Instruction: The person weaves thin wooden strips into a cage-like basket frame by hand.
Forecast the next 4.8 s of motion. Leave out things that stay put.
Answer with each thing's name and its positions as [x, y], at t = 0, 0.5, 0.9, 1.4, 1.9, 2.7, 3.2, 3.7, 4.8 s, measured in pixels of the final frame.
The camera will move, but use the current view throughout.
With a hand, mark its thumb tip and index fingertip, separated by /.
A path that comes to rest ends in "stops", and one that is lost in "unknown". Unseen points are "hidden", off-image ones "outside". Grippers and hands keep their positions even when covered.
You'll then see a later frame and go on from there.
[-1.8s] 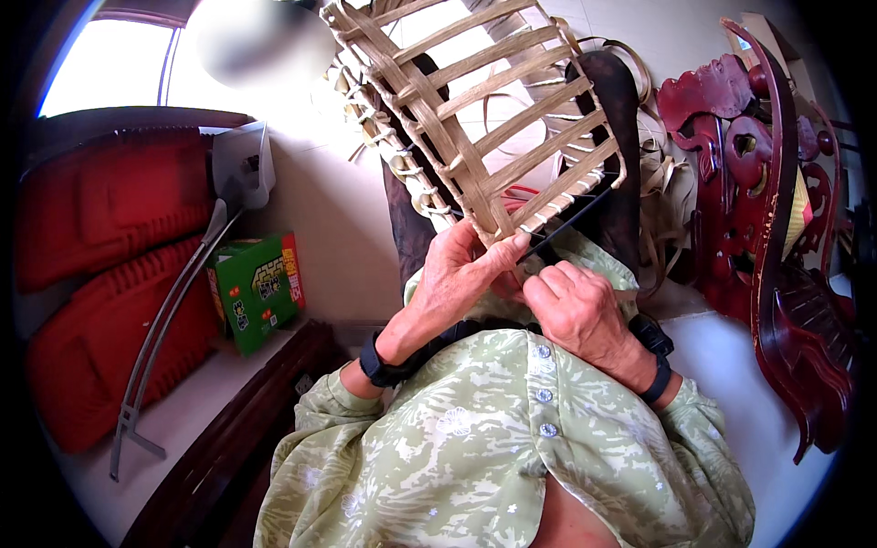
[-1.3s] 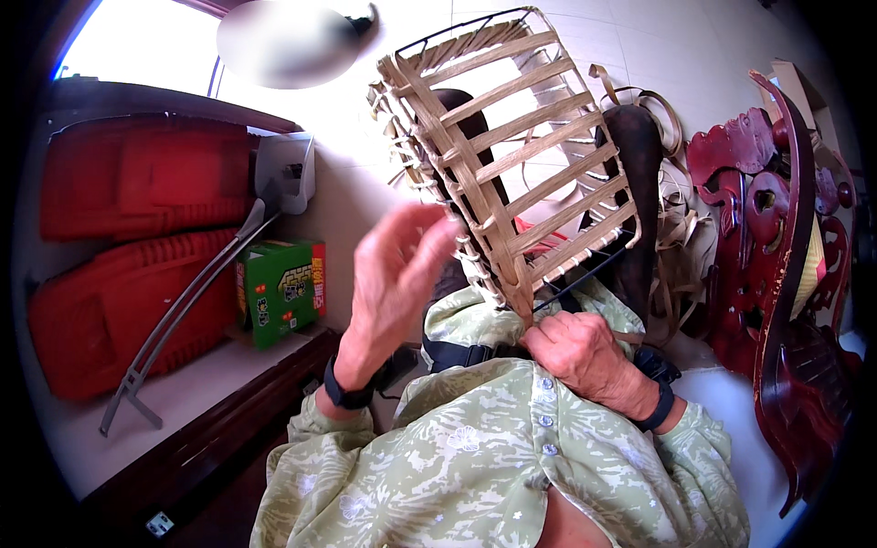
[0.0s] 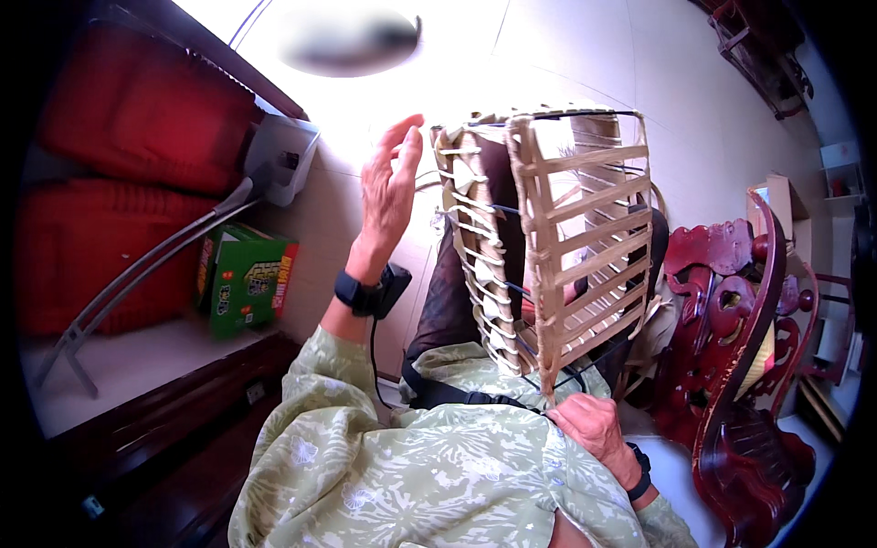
woven wire-frame basket: [545, 240] [573, 228] [598, 221] [590, 235] [568, 234] stops
long thin tan weaving strip: [550, 399] [557, 407] [574, 392] stops
left hand: [418, 131]/[418, 117] [512, 148]/[514, 104] [587, 118]/[569, 82] [498, 133]/[517, 96] [480, 127]/[484, 114] [473, 135]/[475, 124] [464, 142]/[476, 126] [475, 131]/[478, 123] [477, 127]/[476, 123]
right hand: [550, 415]/[566, 418] [557, 430]/[573, 436] [585, 393]/[590, 390] [579, 403]/[578, 398] [579, 400]/[579, 398] [587, 394]/[585, 394] stops

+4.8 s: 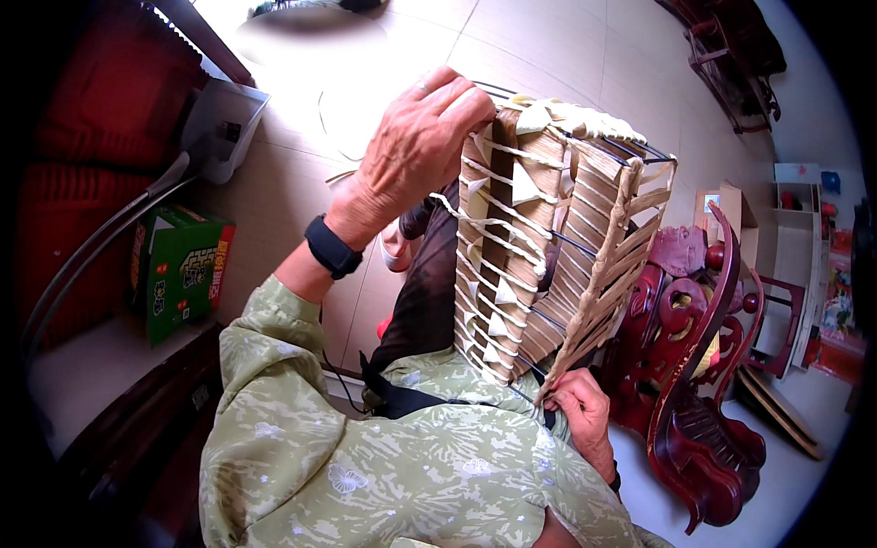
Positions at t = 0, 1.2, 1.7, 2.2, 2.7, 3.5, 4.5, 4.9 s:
left hand: [480, 115]/[483, 111] [459, 113]/[465, 107] [466, 108]/[460, 105] [463, 102]/[460, 104] [460, 102]/[463, 98] [463, 119]/[469, 122] [474, 93]/[477, 124] [462, 95]/[472, 89]

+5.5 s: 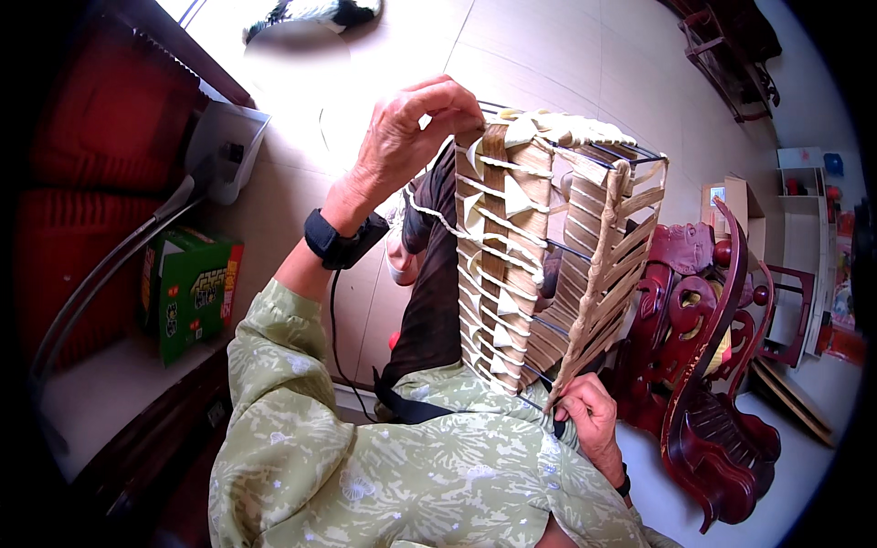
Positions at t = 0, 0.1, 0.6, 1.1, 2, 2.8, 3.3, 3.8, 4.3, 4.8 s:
woven wire-frame basket: [555, 247] [554, 246] [561, 237] [577, 235] [538, 265] [552, 279] [555, 281] [552, 274] stops
long thin tan weaving strip: [550, 404] [549, 404] [546, 410] [546, 406] [545, 390] [533, 394] [544, 392] [548, 349] stops
left hand: [473, 117]/[476, 117] [470, 121]/[475, 112] [465, 137]/[483, 153] [477, 139]/[502, 151] [516, 352]/[536, 330] [527, 362]/[532, 353] [536, 380]/[536, 369] [537, 361]/[533, 357] stops
right hand: [565, 395]/[563, 401] [565, 396]/[562, 401] [555, 412]/[558, 410] [551, 408]/[554, 405] [558, 395]/[561, 393] [532, 413]/[547, 413] [559, 395]/[565, 393] [554, 349]/[566, 343] [553, 346]/[560, 341] [546, 344]/[559, 338]

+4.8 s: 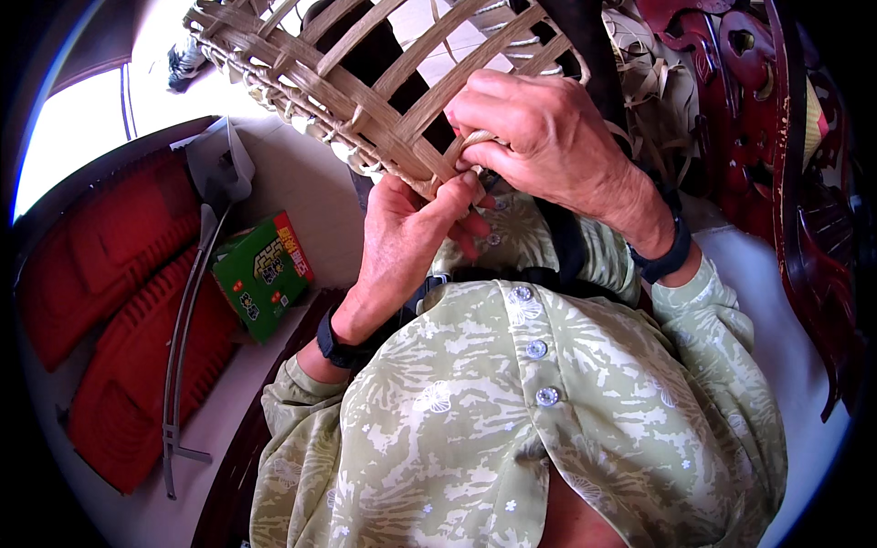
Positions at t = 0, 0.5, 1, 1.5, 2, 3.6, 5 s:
long thin tan weaving strip: [476, 138] [465, 149] [552, 126] [559, 130] [573, 118] [665, 226] [640, 148]
left hand: [469, 172]/[482, 171] [466, 170]/[477, 168] [469, 186]/[469, 182] [468, 177]/[465, 174] [466, 185]/[475, 191] [462, 186]/[475, 202] [469, 185]/[479, 200]
right hand: [472, 144]/[482, 127] [466, 133]/[476, 127] [506, 224]/[503, 211] [503, 213]/[477, 181] [485, 206]/[473, 175] unknown

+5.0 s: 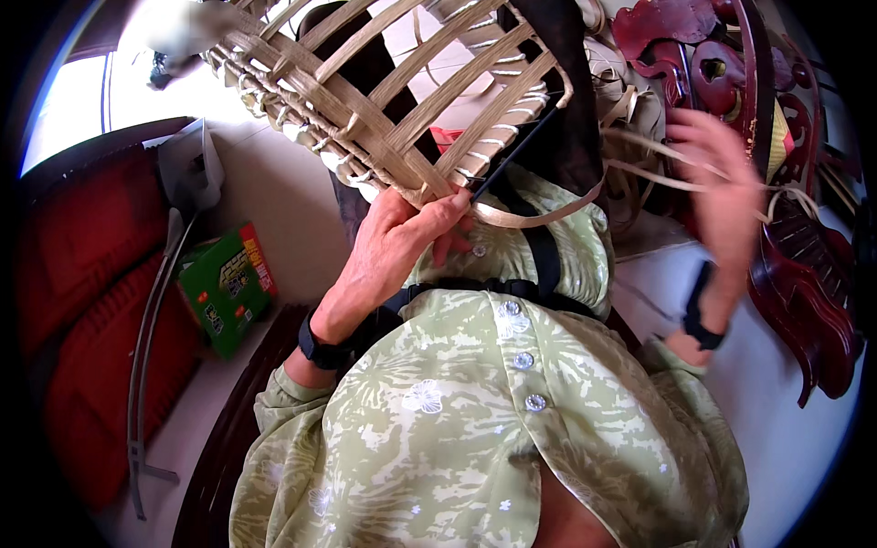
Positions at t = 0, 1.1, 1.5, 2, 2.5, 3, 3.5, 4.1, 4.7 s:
woven wire-frame basket: [397, 82] [394, 90] [397, 86] [394, 68] [480, 56] [457, 82] stops
long thin tan weaving strip: [617, 167] [499, 154] [495, 146] [465, 117] [464, 147] [444, 174] [467, 178] [427, 181] [431, 127]
left hand: [463, 194]/[468, 210] [377, 184]/[391, 176] [368, 188]/[354, 180] [433, 149]/[423, 152] [439, 174]/[429, 131] [420, 186]/[405, 166] [424, 179]/[397, 146] [443, 199]/[412, 160] [436, 196]/[412, 156]
right hand: [691, 176]/[694, 142] [471, 160]/[486, 138] [471, 154]/[480, 124] [460, 137]/[477, 103] [464, 159]/[491, 132] [425, 183]/[462, 177] [416, 151]/[445, 181] [423, 162]/[465, 172] [446, 82]/[442, 74]

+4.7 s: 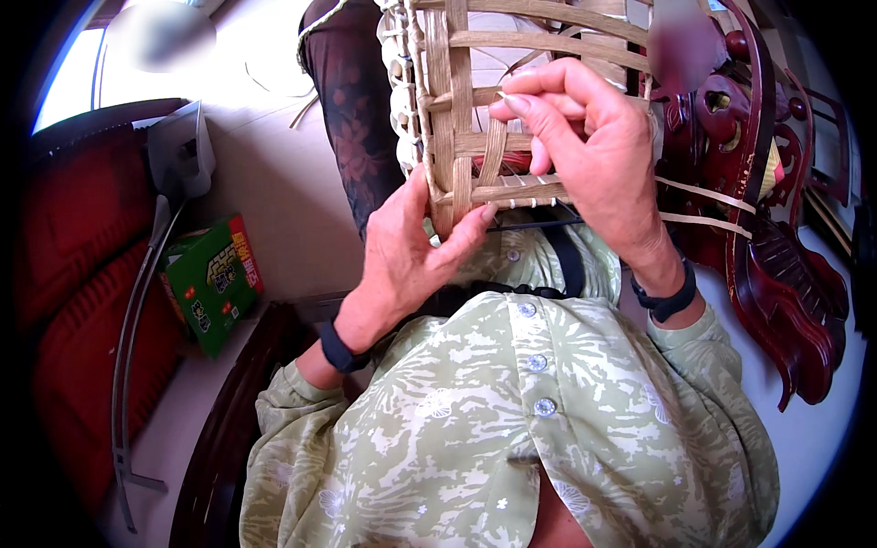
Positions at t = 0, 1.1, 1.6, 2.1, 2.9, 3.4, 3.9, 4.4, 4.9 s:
woven wire-frame basket: [518, 96] [516, 88] [522, 81] [520, 77] [527, 73] [521, 70] [521, 69] [523, 68] [511, 63]
long thin tan weaving strip: [495, 144] [498, 152] [538, 136] [515, 128] [489, 34] [582, 2] [632, 29] [652, 43] [505, 43]
left hand: [484, 210]/[459, 167] [462, 129]/[470, 108] [452, 84]/[463, 94] [407, 71]/[416, 72] [454, 35]/[454, 39] [497, 58]/[475, 37] [486, 64]/[480, 48] [482, 63]/[478, 49] [483, 68]/[468, 50]
right hand: [518, 102]/[510, 92] [499, 107]/[494, 99] [502, 66]/[518, 75] [480, 70]/[489, 100] outside/[472, 40] unknown

